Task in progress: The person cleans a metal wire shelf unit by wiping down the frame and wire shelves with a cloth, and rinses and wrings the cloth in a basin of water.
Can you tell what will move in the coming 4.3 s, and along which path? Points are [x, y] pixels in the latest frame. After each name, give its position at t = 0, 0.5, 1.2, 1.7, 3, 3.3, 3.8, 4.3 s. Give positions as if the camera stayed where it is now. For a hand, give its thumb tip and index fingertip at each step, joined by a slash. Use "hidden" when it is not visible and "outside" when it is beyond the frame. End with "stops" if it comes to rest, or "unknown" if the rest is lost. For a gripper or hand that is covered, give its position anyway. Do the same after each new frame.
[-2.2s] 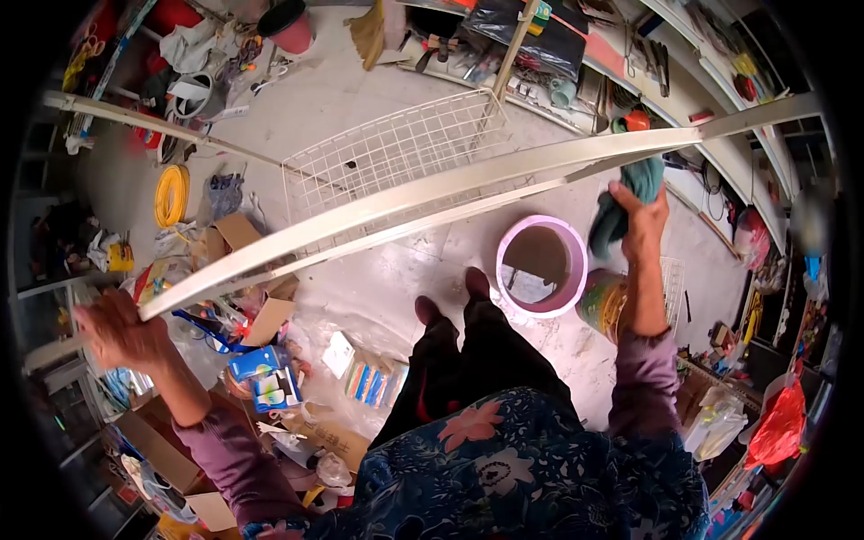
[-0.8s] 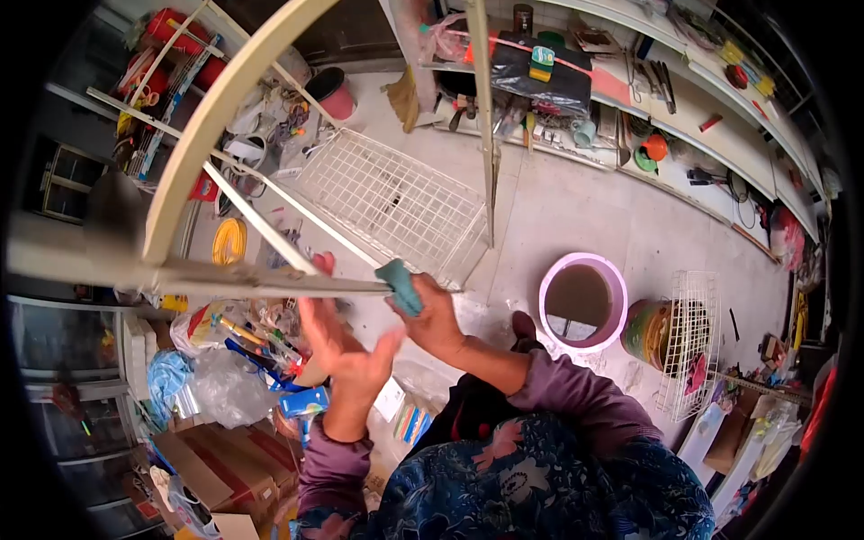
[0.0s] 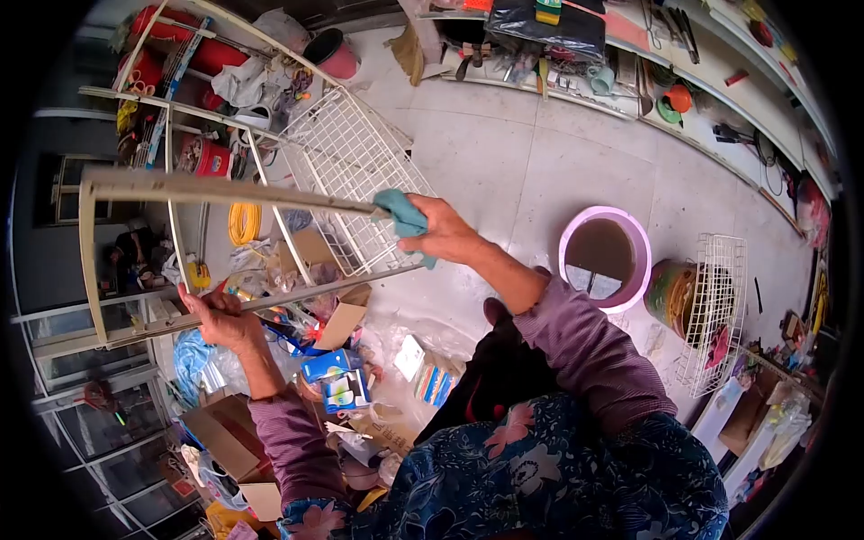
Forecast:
teal cleaning cloth: [404, 219] [360, 288] [349, 283] [309, 234] [45, 356] [106, 317] [99, 250] [119, 171]
white metal wire shelf unit: [324, 182] [344, 183] [377, 178] [362, 147] [358, 114] stops
left hand: [185, 296]/[182, 280] [166, 279]/[181, 265] [169, 190]/[191, 176] [206, 304]/[223, 263] [148, 312]/[141, 274] [159, 287]/[171, 280] [143, 318]/[167, 283] [143, 322]/[175, 284]
right hand: [402, 247]/[394, 213] [359, 312]/[350, 280] [351, 307]/[348, 292] [320, 220]/[303, 212] unknown

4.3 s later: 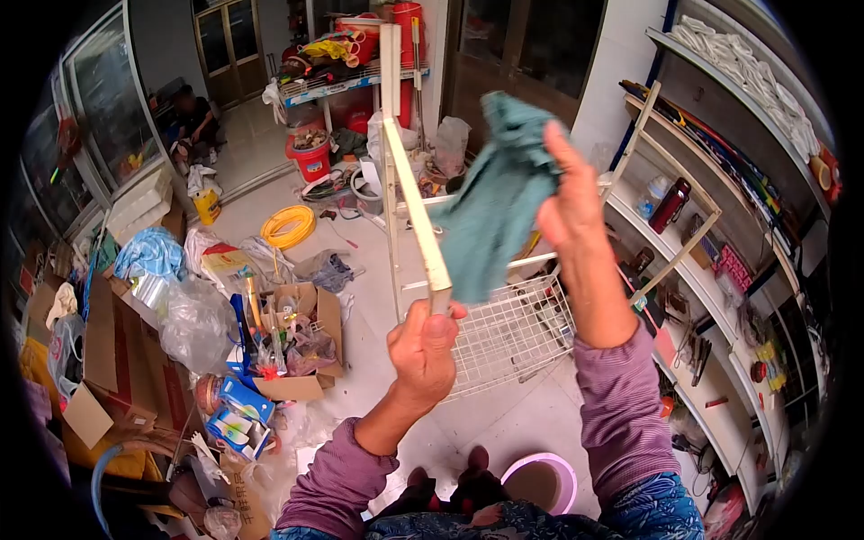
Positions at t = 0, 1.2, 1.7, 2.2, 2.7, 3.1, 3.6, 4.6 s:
teal cleaning cloth: [497, 192] [591, 179] [729, 163] [668, 214] [648, 175] [624, 134] [608, 244] [519, 252]
left hand: [432, 317]/[452, 316] [388, 338]/[415, 316] [393, 333]/[419, 313] [410, 327]/[431, 317] [367, 323]/[400, 311] [388, 304]/[415, 318] [391, 315]/[409, 310] [402, 313]/[405, 320]
right hand: [553, 124]/[524, 123] [577, 187]/[581, 175] [729, 150]/[731, 140] [666, 171]/[662, 140] [648, 136]/[644, 122] [634, 138]/[627, 115] [616, 222]/[615, 200] [518, 260]/[517, 246]

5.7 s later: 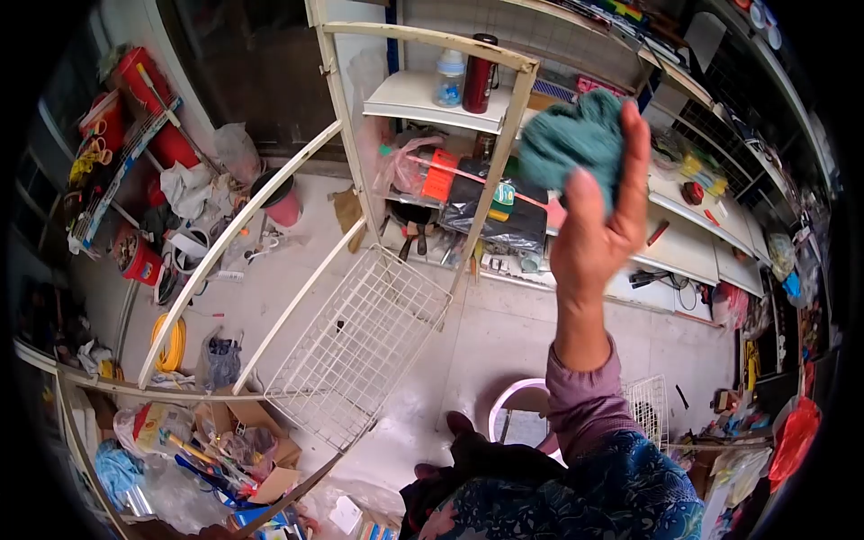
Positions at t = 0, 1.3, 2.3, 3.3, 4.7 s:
teal cleaning cloth: [574, 146] [475, 279] [375, 326] [365, 319] [278, 407]
left hand: outside outside outside [205, 537]/[236, 533] [208, 528]/[237, 533]
right hand: [586, 173]/[637, 120] [474, 286]/[483, 265] [376, 357]/[369, 334] [377, 336]/[372, 325] [294, 408]/[280, 398]

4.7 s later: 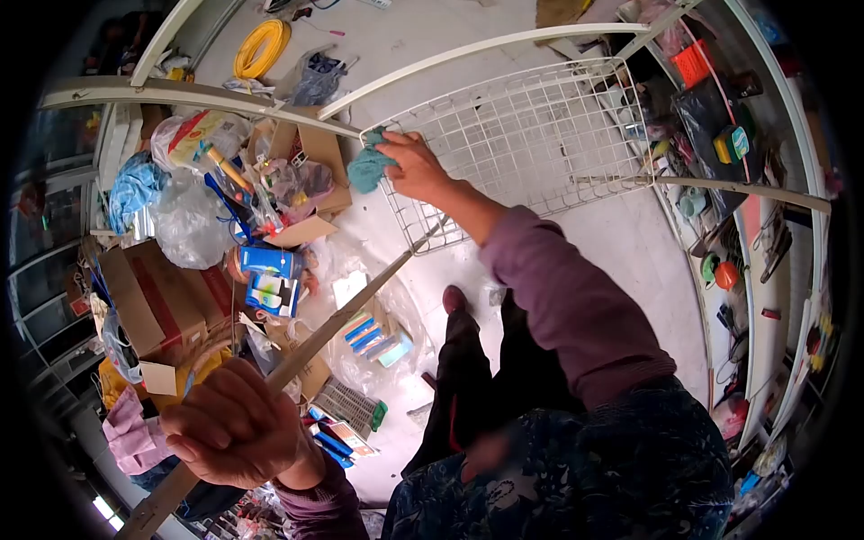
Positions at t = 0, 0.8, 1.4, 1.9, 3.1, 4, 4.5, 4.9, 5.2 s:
teal cleaning cloth: [370, 162] [577, 126] [560, 133] [548, 141] [565, 113] [516, 165] [323, 323] [456, 304] [399, 311]
left hand: [170, 444]/[221, 440] [173, 434]/[224, 439] [173, 440]/[223, 444] [165, 440]/[223, 440] [184, 451]/[219, 437] [170, 424]/[221, 438] [167, 431]/[216, 423] [173, 436]/[226, 426] [178, 436]/[224, 423]
right hand: [392, 173]/[381, 152] [599, 140]/[602, 119] [598, 110]/[589, 89] [505, 179]/[522, 136] [544, 125]/[544, 127] [517, 179]/[515, 170] [360, 352]/[341, 315] [492, 312]/[485, 289] [395, 314]/[406, 283]

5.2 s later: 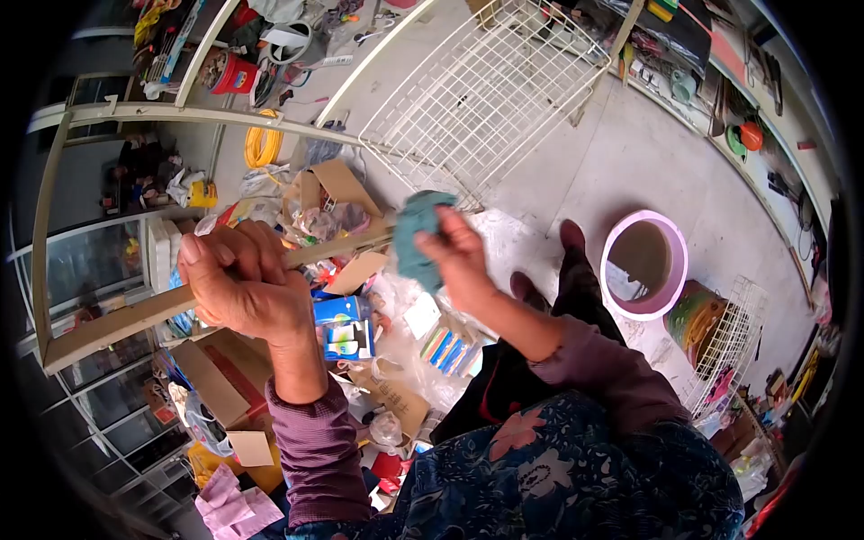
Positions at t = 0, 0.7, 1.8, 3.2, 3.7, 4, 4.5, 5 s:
teal cleaning cloth: [423, 236] [410, 228] [585, 269] [510, 263] [522, 259] [522, 246] [524, 233] [531, 256]
small red-brown wooden stool: hidden hidden hidden [578, 398] [518, 361] [523, 348] [536, 344] [532, 330]
left hand: [182, 246]/[228, 264] [177, 236]/[227, 264] [276, 260]/[269, 254] [505, 251]/[507, 252] [517, 251]/[519, 250] [521, 244]/[522, 241] [535, 238]/[530, 231] [540, 251]/[542, 250]
right hand: [418, 237]/[420, 210] [417, 238]/[416, 207] [596, 279]/[599, 265] [559, 397]/[562, 395] [542, 350]/[536, 358] [565, 340]/[562, 349] [596, 320]/[596, 329] [610, 338]/[607, 346]

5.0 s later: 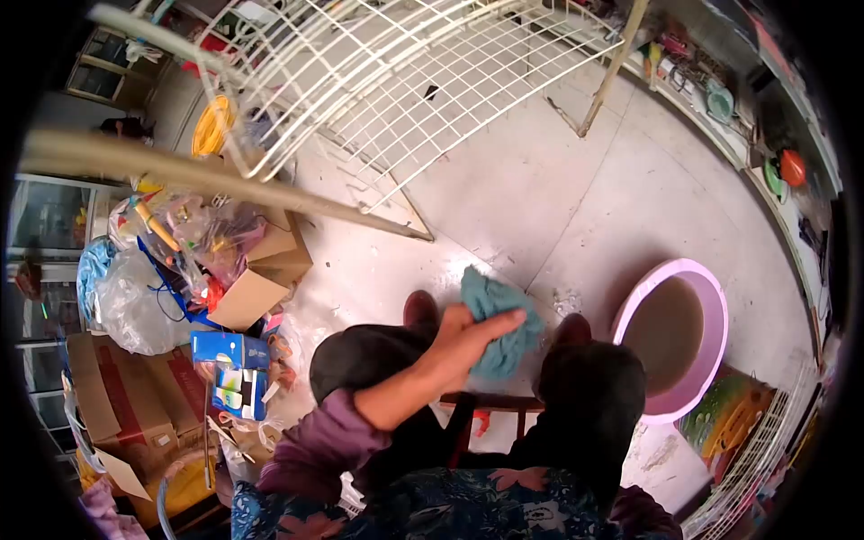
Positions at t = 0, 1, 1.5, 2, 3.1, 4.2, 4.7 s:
teal cleaning cloth: [499, 321] [428, 396] [51, 277] [268, 228] [431, 261] [361, 237] [466, 169]
small red-brown wooden stool: [489, 425] [467, 429] stops
left hand: [520, 312]/[524, 310] [357, 351]/[412, 358] [293, 227]/[285, 185] [270, 225]/[280, 205] [289, 192]/[291, 173] stops
right hand: [604, 445]/[597, 454] [432, 408]/[440, 352] unknown

